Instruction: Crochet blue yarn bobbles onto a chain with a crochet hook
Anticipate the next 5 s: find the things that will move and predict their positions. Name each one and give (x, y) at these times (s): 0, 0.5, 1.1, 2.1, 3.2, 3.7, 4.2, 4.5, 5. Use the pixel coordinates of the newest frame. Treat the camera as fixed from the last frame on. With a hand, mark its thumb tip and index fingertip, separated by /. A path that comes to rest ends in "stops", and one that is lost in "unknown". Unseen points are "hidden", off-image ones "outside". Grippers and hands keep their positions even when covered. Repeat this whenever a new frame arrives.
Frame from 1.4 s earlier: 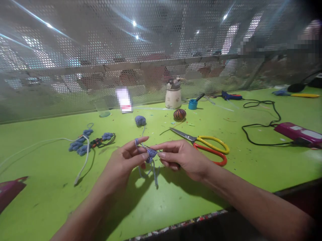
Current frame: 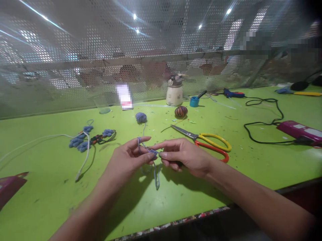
green-handled metal crochet hook: (159, 154) (158, 154) (157, 151) (163, 148) (162, 148) (163, 149) (162, 149) (161, 151) (161, 152)
blue crochet bobble piece: (153, 154) (153, 151) (149, 151) (148, 151) (147, 152) (148, 152) (149, 151) (151, 151) (152, 154)
left hand: (157, 153)/(150, 139) (154, 151)/(154, 137) (152, 148)/(148, 135) (150, 151)/(148, 139) (148, 147)/(150, 139) (151, 151)/(149, 139) (152, 152)/(150, 138) stops
right hand: (159, 157)/(150, 150) (154, 153)/(151, 149) (154, 153)/(150, 146) (165, 149)/(157, 149) (165, 149)/(157, 149) (166, 150)/(157, 150) (164, 151)/(154, 151) (161, 154)/(155, 153) (159, 155)/(152, 148)

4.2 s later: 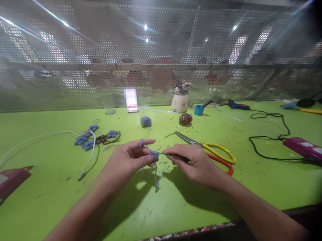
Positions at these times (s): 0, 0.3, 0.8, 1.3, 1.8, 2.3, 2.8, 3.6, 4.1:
right hand: (170, 157)/(160, 156) (166, 160)/(159, 158) (165, 161)/(157, 153) (165, 160)/(161, 155) (165, 159)/(161, 154) (165, 159)/(163, 155) (165, 159)/(159, 152) (165, 160)/(157, 153) (164, 160)/(155, 152)

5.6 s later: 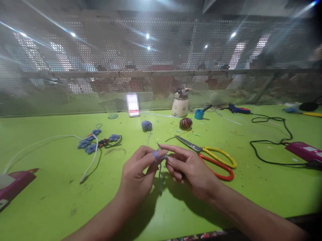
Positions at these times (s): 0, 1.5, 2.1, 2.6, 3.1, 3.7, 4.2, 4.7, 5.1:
green-handled metal crochet hook: (168, 159) (172, 160) (170, 161) (164, 159) (166, 157) (167, 158) (168, 157) (166, 160) (165, 165)
left hand: (159, 160)/(168, 151) (159, 157)/(148, 135) (159, 158)/(152, 137) (160, 156)/(140, 129) (157, 157)/(140, 131) (155, 155)/(148, 136) (159, 160)/(160, 149) (160, 156)/(158, 148) (160, 163)/(160, 140)
right hand: (164, 159)/(157, 145) (177, 164)/(159, 158) (181, 165)/(158, 158) (161, 160)/(155, 154) (176, 162)/(156, 154) (178, 167)/(155, 157) (167, 160)/(156, 150) (165, 164)/(155, 155) (164, 169)/(153, 162)

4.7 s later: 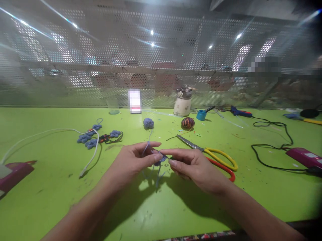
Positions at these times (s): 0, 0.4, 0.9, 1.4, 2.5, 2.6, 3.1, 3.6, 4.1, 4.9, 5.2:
green-handled metal crochet hook: (169, 159) (168, 164) (167, 157) (171, 157) (176, 158) (176, 158) (171, 158) (171, 158) (171, 158) (167, 165) (165, 161)
left hand: (164, 155)/(161, 146) (162, 162)/(163, 139) (161, 155)/(162, 139) (162, 157)/(160, 140) (161, 160)/(160, 147) (161, 160)/(160, 147) (163, 156)/(154, 133) (165, 158)/(147, 126) (159, 149)/(151, 131) (166, 168)/(154, 137) (163, 158)/(157, 133)
right hand: (168, 163)/(157, 153) (167, 168)/(156, 161) (165, 159)/(160, 152) (170, 159)/(162, 145) (179, 161)/(165, 157) (179, 162)/(165, 157) (170, 161)/(160, 150) (170, 160)/(158, 149) (170, 162)/(158, 151) (164, 170)/(155, 163) (160, 162)/(156, 156)

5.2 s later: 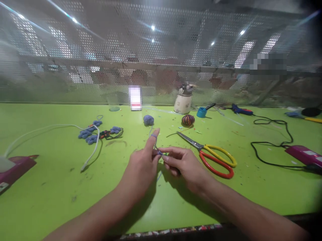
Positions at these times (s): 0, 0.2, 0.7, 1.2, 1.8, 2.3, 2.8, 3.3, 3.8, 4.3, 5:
green-handled metal crochet hook: (164, 157) (164, 152) (167, 156) (172, 154) (177, 155) (175, 157) (172, 157) (170, 150) (175, 151) (173, 152) (172, 151)
left hand: (162, 154)/(157, 130) (162, 153)/(151, 129) (163, 154)/(150, 132) (162, 153)/(150, 132) (161, 156)/(156, 136) (163, 158)/(159, 139) (163, 158)/(157, 129) (165, 150)/(156, 132) (163, 151)/(159, 136) (165, 157)/(165, 152) (167, 161)/(165, 141)
right hand: (159, 157)/(156, 152) (162, 154)/(159, 148) (163, 159)/(159, 151) (171, 157)/(165, 154) (178, 157)/(169, 155) (174, 162)/(168, 159) (170, 161)/(165, 160) (167, 153)/(165, 151) (177, 154)/(172, 152) (171, 155)/(168, 153) (170, 154)/(162, 144)

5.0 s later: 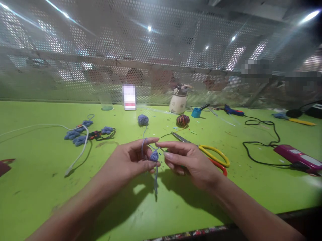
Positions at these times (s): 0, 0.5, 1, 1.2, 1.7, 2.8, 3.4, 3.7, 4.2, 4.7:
green-handled metal crochet hook: (166, 153) (164, 155) (164, 154) (163, 153) (165, 151) (163, 153) (159, 150) (157, 152) stops
blue crochet bobble piece: (154, 157) (156, 160) (153, 158) (153, 157) (154, 153) (151, 154) (147, 155) (146, 152) (149, 151) (142, 153)
left hand: (161, 163)/(159, 141) (161, 168)/(160, 141) (156, 166)/(159, 142) (155, 165)/(159, 142) (158, 161)/(157, 139) (155, 161)/(157, 133) (152, 143)/(155, 137) (153, 152)/(153, 140) (151, 154)/(160, 137) (149, 150)/(149, 134)
right hand: (163, 156)/(155, 145) (161, 158)/(154, 148) (163, 157)/(156, 150) (162, 157)/(156, 151) (163, 153)/(156, 147) (160, 155)/(153, 148) (156, 153)/(149, 146) (154, 154)/(148, 147) (154, 155)/(148, 149) (154, 157)/(150, 151)

